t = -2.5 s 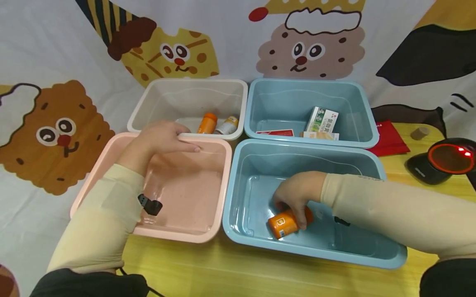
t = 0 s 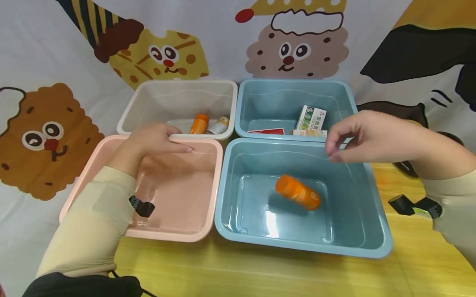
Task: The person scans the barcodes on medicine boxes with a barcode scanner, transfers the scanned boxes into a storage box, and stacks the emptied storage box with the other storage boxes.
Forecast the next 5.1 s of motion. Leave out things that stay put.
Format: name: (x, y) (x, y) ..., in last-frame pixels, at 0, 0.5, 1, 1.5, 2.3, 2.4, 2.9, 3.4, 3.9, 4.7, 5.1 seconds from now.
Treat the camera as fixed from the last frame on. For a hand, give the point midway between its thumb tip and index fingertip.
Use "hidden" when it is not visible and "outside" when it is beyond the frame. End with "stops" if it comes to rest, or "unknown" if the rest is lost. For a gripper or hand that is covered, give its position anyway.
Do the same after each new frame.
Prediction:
orange medicine bottle: (297, 192) (297, 192) (276, 202) (271, 202) (310, 160) (322, 158) (416, 136) (436, 153) (431, 163) (435, 148) (421, 122)

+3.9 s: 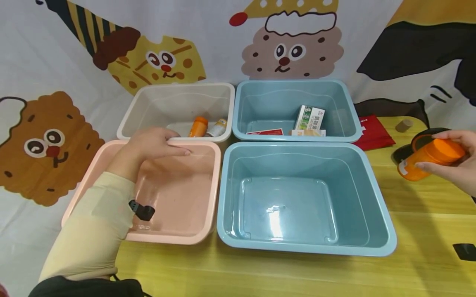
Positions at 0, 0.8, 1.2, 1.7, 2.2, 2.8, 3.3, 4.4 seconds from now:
orange medicine bottle: (429, 159) (433, 144) (417, 119) (366, 95) (304, 89) (238, 109) (217, 124) (218, 130)
right hand: (432, 149) (437, 130) (420, 105) (373, 87) (304, 86) (239, 108) (217, 123) (227, 129)

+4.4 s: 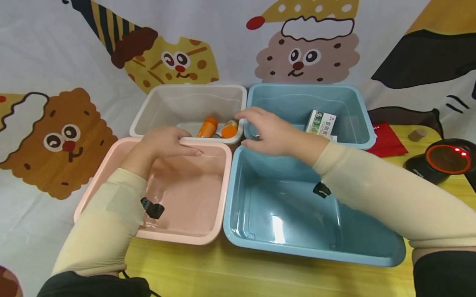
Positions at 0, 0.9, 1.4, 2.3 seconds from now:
blue plastic storage box: (312, 205) (312, 205) (312, 205) (338, 208)
left hand: (196, 151) (196, 151) (211, 144) (265, 164)
right hand: (240, 131) (335, 136) (378, 160) (397, 174)

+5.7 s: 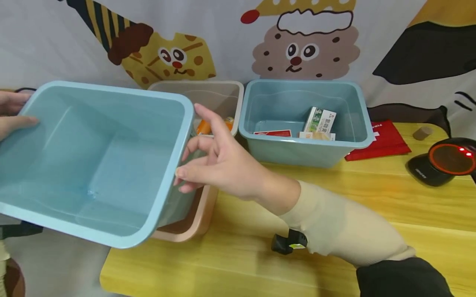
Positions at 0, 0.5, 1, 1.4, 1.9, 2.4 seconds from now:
blue plastic storage box: (95, 163) (101, 175) (119, 176) (132, 180) (141, 184) (143, 184)
right hand: (186, 135) (192, 144) (199, 148) (204, 156) (210, 161) (211, 161)

